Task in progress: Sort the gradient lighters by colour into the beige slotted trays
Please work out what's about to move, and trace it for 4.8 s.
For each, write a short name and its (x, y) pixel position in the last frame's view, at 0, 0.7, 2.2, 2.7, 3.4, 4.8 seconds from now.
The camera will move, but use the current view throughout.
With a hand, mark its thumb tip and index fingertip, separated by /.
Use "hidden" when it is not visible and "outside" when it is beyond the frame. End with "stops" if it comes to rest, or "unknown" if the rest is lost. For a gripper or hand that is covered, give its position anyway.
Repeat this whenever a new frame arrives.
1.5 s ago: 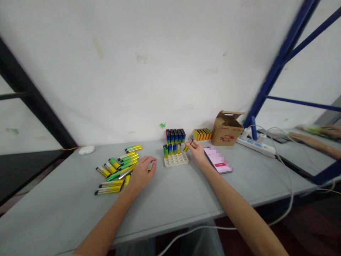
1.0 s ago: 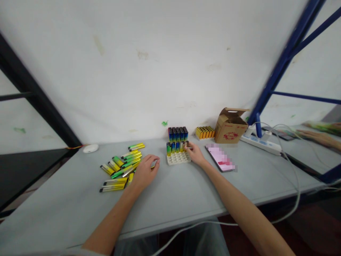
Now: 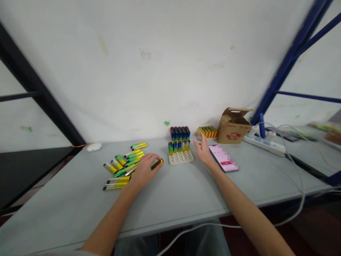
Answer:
green-yellow gradient lighter: (157, 164) (166, 155) (186, 148) (188, 150) (188, 151) (186, 152)
left hand: (161, 164)/(160, 162) (162, 161)/(161, 155) (150, 162)/(151, 162) (154, 162)/(154, 161) stops
right hand: (195, 141)/(198, 133) (170, 162)/(164, 161) (185, 144)/(182, 145) (192, 140)/(186, 147) (192, 143)/(187, 148) (190, 145)/(186, 150)

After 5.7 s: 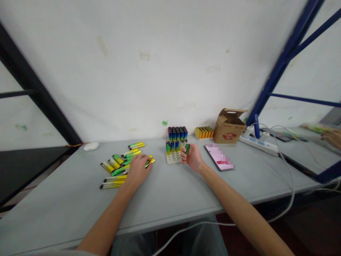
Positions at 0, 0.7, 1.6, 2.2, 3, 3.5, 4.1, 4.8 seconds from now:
green-yellow gradient lighter: (187, 150) (187, 151) (187, 151) (186, 150) (178, 149) (177, 148) (172, 148) (173, 148)
right hand: (188, 143)/(187, 151) (187, 147)/(188, 152) (186, 147)/(187, 151) (189, 142)/(183, 148) (174, 151)/(173, 146) (175, 152)/(172, 148) (173, 150)/(173, 144) (175, 153)/(171, 149)

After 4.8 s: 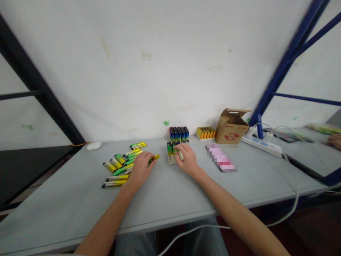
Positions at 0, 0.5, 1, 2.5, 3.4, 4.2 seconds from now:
green-yellow gradient lighter: (153, 159) (163, 160) (165, 161) (164, 168) (181, 151) (178, 157)
left hand: (156, 160)/(155, 159) (162, 163)/(164, 158) (143, 158)/(143, 155) (149, 161)/(149, 160) stops
right hand: (176, 154)/(172, 149) (165, 160)/(164, 164) (167, 165)/(165, 163) (163, 172)/(163, 168) (180, 146)/(178, 149) (178, 147)/(176, 158)

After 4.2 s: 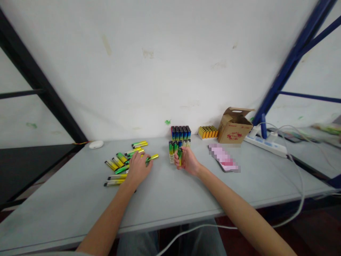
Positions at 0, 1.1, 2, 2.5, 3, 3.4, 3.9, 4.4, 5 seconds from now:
green-yellow gradient lighter: (180, 156) (183, 152) (186, 151) (185, 152) (184, 151) (184, 149) (184, 149) (191, 143) (186, 148)
right hand: (180, 146)/(178, 157) (183, 144)/(182, 154) (185, 144)/(187, 155) (184, 146)/(185, 154) (183, 145)/(184, 154) (186, 143)/(182, 153) (184, 152)/(181, 148) (190, 140)/(188, 140) (182, 149)/(182, 143)

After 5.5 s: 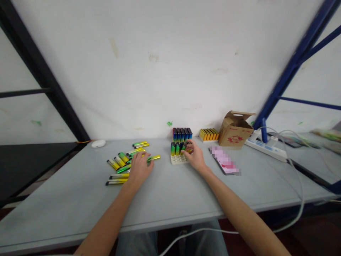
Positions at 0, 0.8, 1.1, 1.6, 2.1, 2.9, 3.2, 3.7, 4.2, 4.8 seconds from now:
green-yellow gradient lighter: (154, 159) (155, 158) (158, 155) (167, 159) (171, 159) (190, 148) (190, 150) (188, 152) (185, 155) (187, 153)
left hand: (152, 160)/(151, 156) (150, 160)/(152, 157) (155, 157)/(157, 154) (165, 161)/(165, 157) (167, 163)/(166, 154) (161, 158)/(162, 160) stops
right hand: (183, 150)/(185, 142) (186, 149)/(185, 142) (181, 156)/(177, 152) (170, 164)/(167, 156) (175, 159)/(172, 158) (193, 142)/(187, 148) (193, 141)/(190, 149) (188, 145)/(186, 153) (187, 147)/(186, 154) (187, 144)/(184, 153)

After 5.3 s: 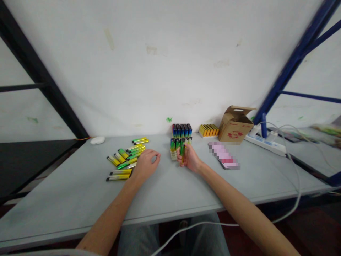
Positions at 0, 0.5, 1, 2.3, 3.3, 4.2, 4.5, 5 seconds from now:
green-yellow gradient lighter: (182, 151) (184, 150) (187, 148) (186, 149) (186, 148) (190, 144) (187, 145) (186, 145)
left hand: (160, 155)/(160, 158) (159, 155)/(160, 158) (159, 155)/(160, 158) (156, 156)/(157, 156) (156, 155)/(157, 156) (156, 155)/(156, 156) (153, 155)/(153, 152) (148, 157)/(145, 152)
right hand: (183, 142)/(179, 153) (184, 141)/(183, 152) (186, 142)/(186, 152) (186, 145)/(185, 151) (185, 146)/(183, 145) (188, 145)/(187, 142) stops

